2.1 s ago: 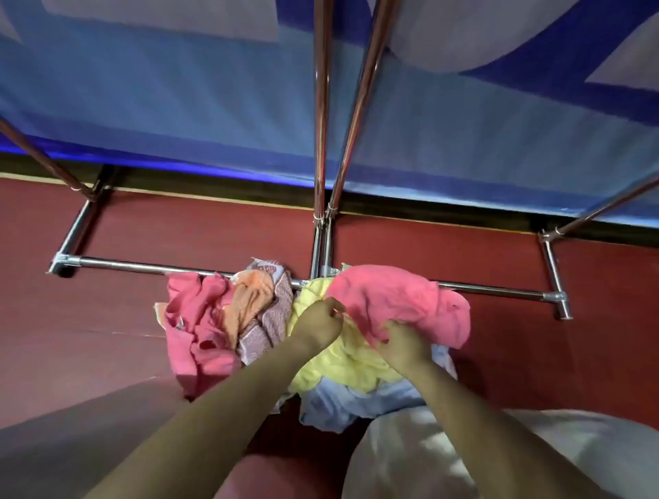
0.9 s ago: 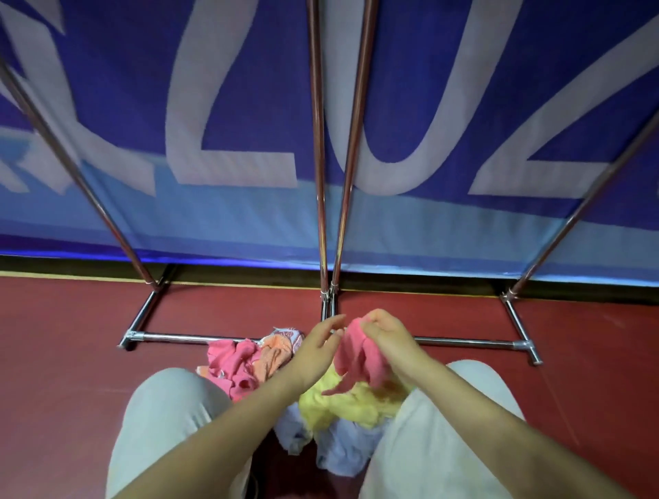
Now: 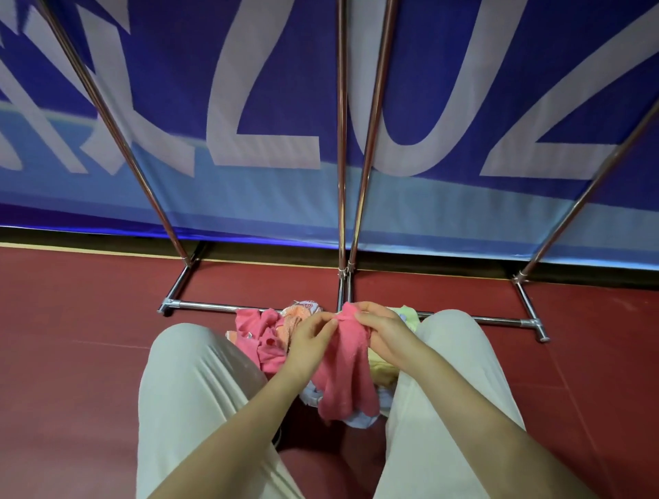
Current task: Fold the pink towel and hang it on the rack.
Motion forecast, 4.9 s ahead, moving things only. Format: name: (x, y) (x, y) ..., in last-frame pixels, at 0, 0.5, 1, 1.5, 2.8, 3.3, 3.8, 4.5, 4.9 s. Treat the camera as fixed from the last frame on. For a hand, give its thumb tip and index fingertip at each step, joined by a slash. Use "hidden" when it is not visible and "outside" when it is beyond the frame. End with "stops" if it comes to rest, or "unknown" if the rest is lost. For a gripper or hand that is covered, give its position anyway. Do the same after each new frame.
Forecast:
pink towel: (346, 365) (360, 389) (323, 365) (331, 358) (323, 351) (332, 366) (331, 400) (344, 369) (348, 364)
left hand: (333, 321)/(342, 324) (356, 344)/(354, 350) (279, 306)/(290, 310) (274, 309)/(286, 318) (255, 297)/(268, 308) (276, 305)/(288, 301) (320, 314)/(336, 318) (337, 340)/(332, 347) (323, 327)/(318, 333)
right hand: (354, 315)/(345, 310) (368, 339)/(369, 349) (358, 344)/(366, 356) (360, 325)/(361, 337) (362, 334)/(368, 348) (391, 316)/(383, 315) (327, 355)/(317, 355) (385, 317)/(378, 322) (419, 301)/(417, 315)

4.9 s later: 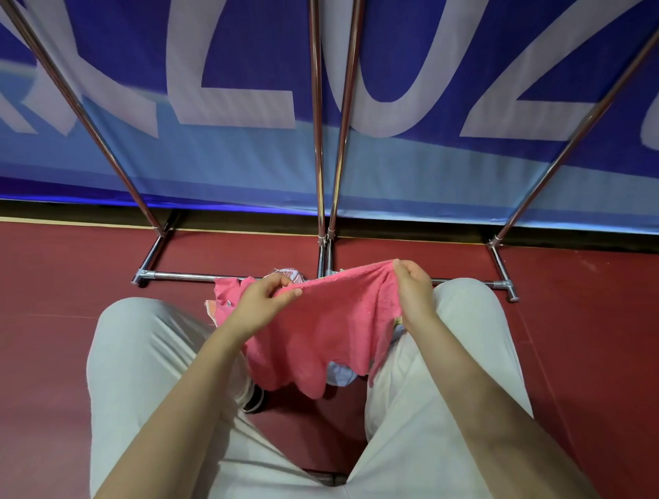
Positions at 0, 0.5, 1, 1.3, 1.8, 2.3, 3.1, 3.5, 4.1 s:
pink towel: (324, 324) (323, 306) (318, 313) (315, 345) (315, 349) (324, 327) (323, 327) (332, 329) (331, 324)
left hand: (298, 290)/(294, 295) (283, 274)/(283, 280) (282, 272)/(287, 269) (311, 294)/(321, 294) (316, 296)/(328, 296) (309, 296)/(296, 304) (315, 282)/(323, 285) (317, 284)/(328, 287) (311, 285)/(324, 284)
right hand: (395, 262)/(392, 275) (399, 263)/(391, 272) (371, 279)/(367, 282) (325, 298)/(316, 282) (319, 304)/(318, 307) (355, 278)/(354, 285) (338, 281)/(330, 277) (333, 286)/(329, 281) (343, 277)/(342, 281)

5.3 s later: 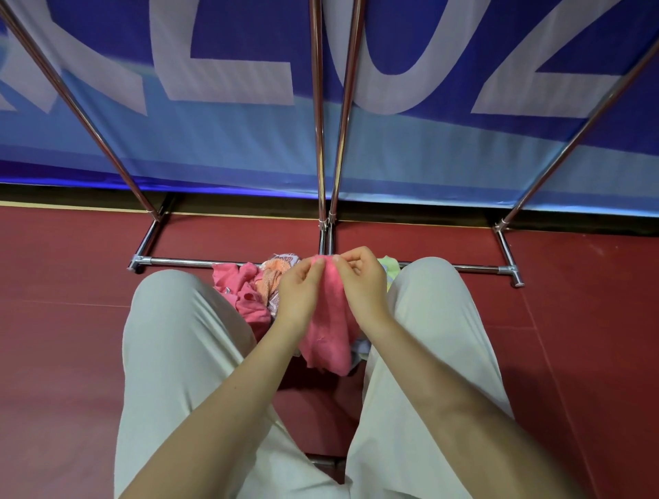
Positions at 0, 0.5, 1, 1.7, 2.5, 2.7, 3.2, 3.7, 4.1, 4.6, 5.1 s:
pink towel: (329, 319) (313, 320) (286, 318) (283, 311) (284, 309) (283, 304) (317, 289) (337, 294) (326, 304) (307, 298) (308, 304)
left hand: (318, 259)/(331, 264) (272, 254)/(286, 262) (204, 253)/(217, 243) (181, 251)/(197, 240) (189, 249)/(205, 238) (174, 253)/(191, 243) (188, 250)/(203, 252) (222, 253)/(230, 259) (263, 261)/(275, 260) (287, 261)/(304, 263) (291, 263)/(311, 257)
right hand: (336, 257)/(339, 262) (329, 299)/(335, 297) (332, 337)/(354, 333) (359, 304)/(368, 291) (378, 295)/(381, 300) (381, 290)/(381, 292) (415, 226)/(411, 230) (426, 228)/(428, 242) (374, 250)/(376, 260) (312, 262)/(319, 270) (310, 263)/(301, 264)

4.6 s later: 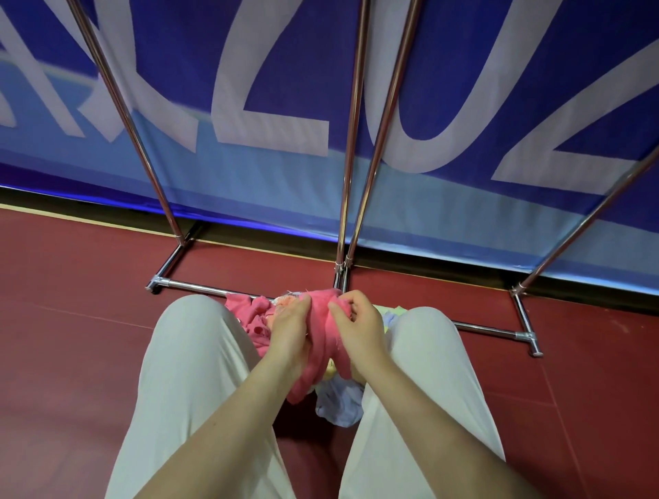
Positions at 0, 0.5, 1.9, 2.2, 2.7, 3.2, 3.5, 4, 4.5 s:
pink towel: (322, 337) (323, 344) (330, 349) (315, 343) (334, 349) (353, 334) (346, 343) (333, 302) (467, 222)
left hand: (307, 299)/(323, 302) (311, 301)/(331, 297) (316, 304)/(326, 299) (302, 293)/(316, 291) (295, 294)/(306, 283) (304, 289)/(317, 285) (300, 284)/(313, 285) (315, 245)/(330, 246) (378, 74)/(405, 55)
right hand: (331, 302)/(337, 310) (329, 303)/(321, 302) (335, 304)/(332, 304) (330, 351)/(331, 341) (366, 303)/(359, 296) (405, 297)/(394, 295) (395, 296)/(391, 309) (363, 310)/(354, 306) (543, 100)/(531, 100)

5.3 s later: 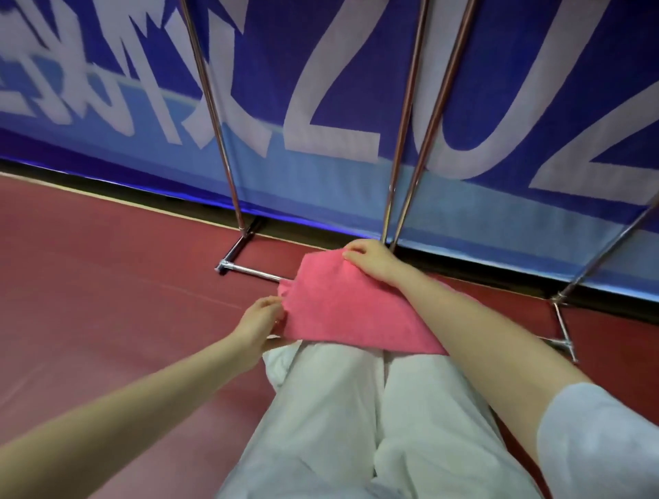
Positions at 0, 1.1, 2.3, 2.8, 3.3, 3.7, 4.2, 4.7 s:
pink towel: (355, 307) (380, 314) (391, 296) (389, 316) (377, 320) (379, 310) (345, 197) (276, 57)
left hand: (282, 315)/(294, 307) (322, 262)/(315, 275) (315, 255)/(321, 251) (310, 347)/(308, 333) (373, 299)/(370, 280) (373, 297)/(359, 283) (328, 163)/(315, 173) outside/(243, 19)
right hand: (345, 257)/(342, 260) (466, 266)/(464, 269) (489, 272)/(495, 268) (484, 354)/(481, 346) (402, 301)/(397, 287) (389, 300)/(400, 286) (351, 165)/(362, 176) outside/(270, 21)

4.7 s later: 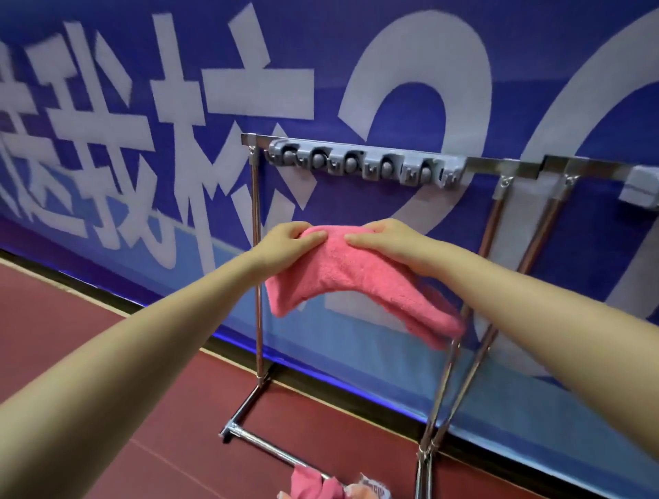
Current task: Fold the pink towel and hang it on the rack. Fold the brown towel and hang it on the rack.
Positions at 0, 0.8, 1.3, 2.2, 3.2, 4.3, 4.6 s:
pink towel: (345, 268) (277, 171) (281, 183) (276, 190) (304, 263) stops
brown towel: (374, 488) (374, 488) (374, 488) (374, 488) (374, 488) outside outside
left hand: (326, 231)/(322, 246) (248, 156)/(259, 157) (259, 159)/(267, 158) (253, 162)/(270, 160) outside outside outside
right hand: (344, 238)/(350, 250) (253, 141)/(259, 145) (267, 141)/(272, 139) (308, 193)/(306, 205) outside outside outside

